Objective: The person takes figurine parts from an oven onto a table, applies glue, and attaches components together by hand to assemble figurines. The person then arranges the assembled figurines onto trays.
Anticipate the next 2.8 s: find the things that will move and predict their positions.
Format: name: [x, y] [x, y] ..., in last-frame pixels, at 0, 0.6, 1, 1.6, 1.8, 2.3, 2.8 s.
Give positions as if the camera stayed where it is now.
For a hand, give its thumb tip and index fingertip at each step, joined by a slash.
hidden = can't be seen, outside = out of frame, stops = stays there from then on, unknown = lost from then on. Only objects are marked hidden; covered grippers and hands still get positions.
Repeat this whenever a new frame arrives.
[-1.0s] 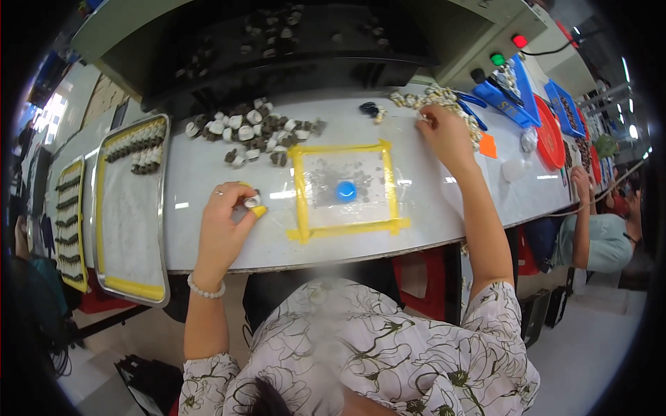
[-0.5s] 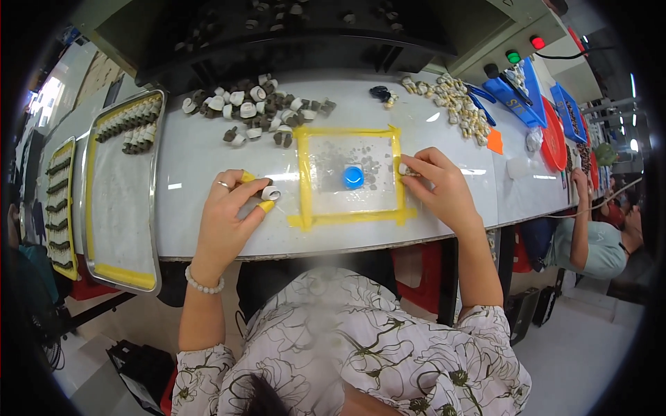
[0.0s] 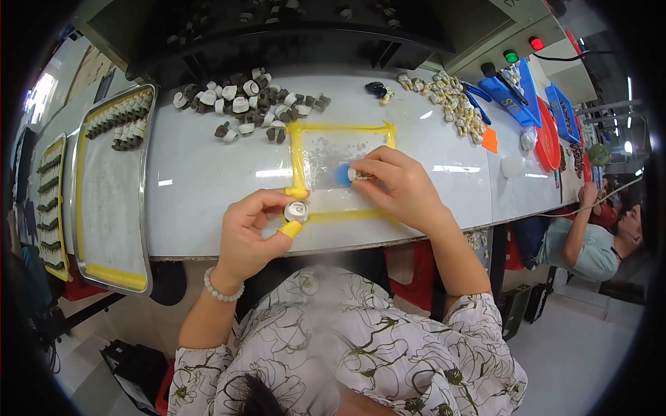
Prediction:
white and dark brown figurine body: [296, 212] [297, 208] [311, 199] [326, 209] [328, 214] [321, 207] [320, 203]
small cream and gold figurine part: [356, 175] [354, 175] [355, 179] [339, 201] [339, 208] [339, 206] [337, 201]
left hand: [290, 229]/[294, 200] [295, 223]/[289, 200] [297, 204]/[305, 184] [314, 211]/[303, 192] [319, 216]/[305, 198] [301, 199]/[311, 194] [307, 213]/[307, 189]
right hand: [361, 182]/[356, 165] [361, 183]/[354, 168] [359, 188]/[354, 166] [347, 208]/[336, 184] [346, 217]/[335, 197] [341, 221]/[327, 191] [339, 217]/[329, 189]

